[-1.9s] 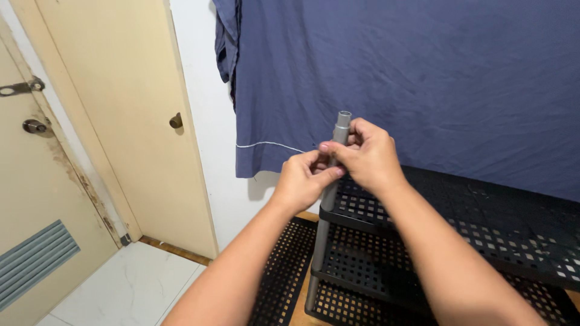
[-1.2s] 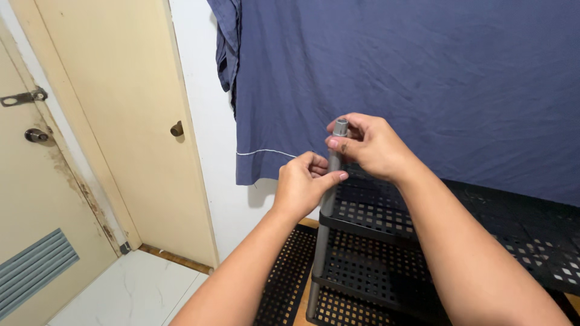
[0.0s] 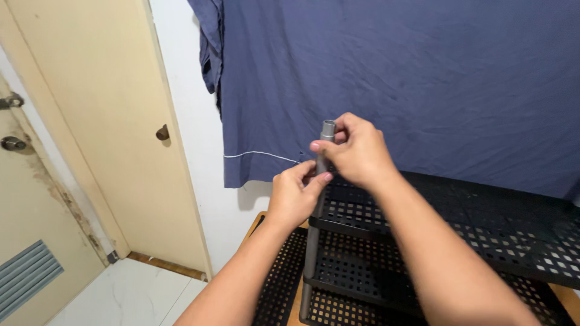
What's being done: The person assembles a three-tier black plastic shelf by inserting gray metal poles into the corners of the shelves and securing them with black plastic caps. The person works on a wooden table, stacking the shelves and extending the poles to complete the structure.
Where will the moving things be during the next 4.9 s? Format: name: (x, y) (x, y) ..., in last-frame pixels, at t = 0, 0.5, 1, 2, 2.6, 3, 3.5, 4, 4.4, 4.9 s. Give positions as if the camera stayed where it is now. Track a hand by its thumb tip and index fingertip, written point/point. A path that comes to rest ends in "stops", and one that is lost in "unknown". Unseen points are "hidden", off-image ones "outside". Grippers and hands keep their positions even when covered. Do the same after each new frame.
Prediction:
gray pole: (322, 168) (319, 171) (320, 167) (314, 180) stops
left hand: (329, 177)/(323, 170) (331, 177)/(317, 166) (325, 175)/(318, 161) (337, 171)/(322, 147) outside outside outside outside outside outside
right hand: (313, 144)/(332, 137) (317, 150)/(320, 141) (313, 144)/(329, 139) (412, 166)/(413, 161) outside outside outside outside outside outside

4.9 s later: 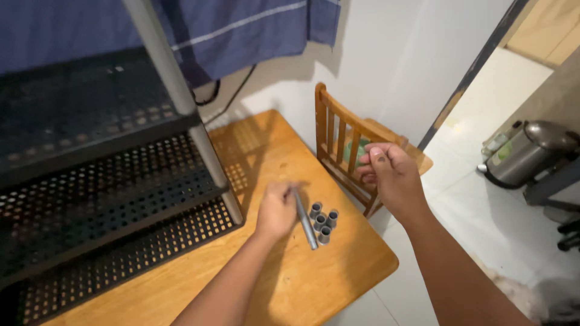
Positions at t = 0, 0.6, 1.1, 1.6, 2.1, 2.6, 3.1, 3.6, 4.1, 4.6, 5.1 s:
gray pole: (304, 217) (304, 217) (279, 226) (249, 162) (197, 124) (104, 134) outside hidden hidden outside outside
left hand: (293, 192)/(298, 184) (291, 234)/(286, 224) (288, 225)/(278, 224) (254, 166)/(254, 163) (70, 152)/(83, 124) outside outside unknown
right hand: (376, 150)/(366, 150) (366, 171)/(357, 173) (347, 188)/(343, 185) (299, 173)/(296, 152) (284, 117)/(270, 91) (196, 79)/(176, 32) unknown

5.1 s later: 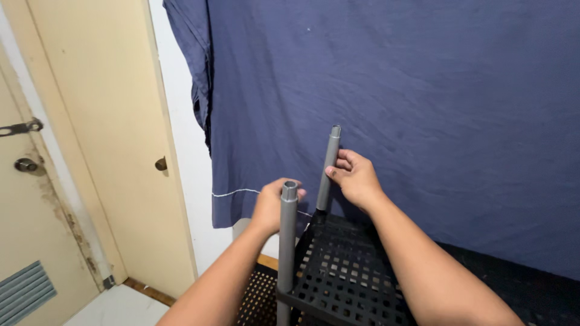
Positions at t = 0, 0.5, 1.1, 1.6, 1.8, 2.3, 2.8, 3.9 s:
left hand: (302, 191)/(299, 185) (328, 194)/(321, 184) (325, 197)/(320, 185) (330, 195)/(325, 188) (329, 194)/(328, 189) (326, 186)/(319, 181) (329, 187)/(325, 182) (274, 222)/(289, 210)
right hand: (329, 169)/(332, 154) (326, 171)/(331, 157) (319, 174)/(334, 166) (322, 176)/(330, 167) (320, 174)/(334, 169) (321, 173)/(325, 168) (318, 171)/(327, 165) (324, 164)/(322, 154)

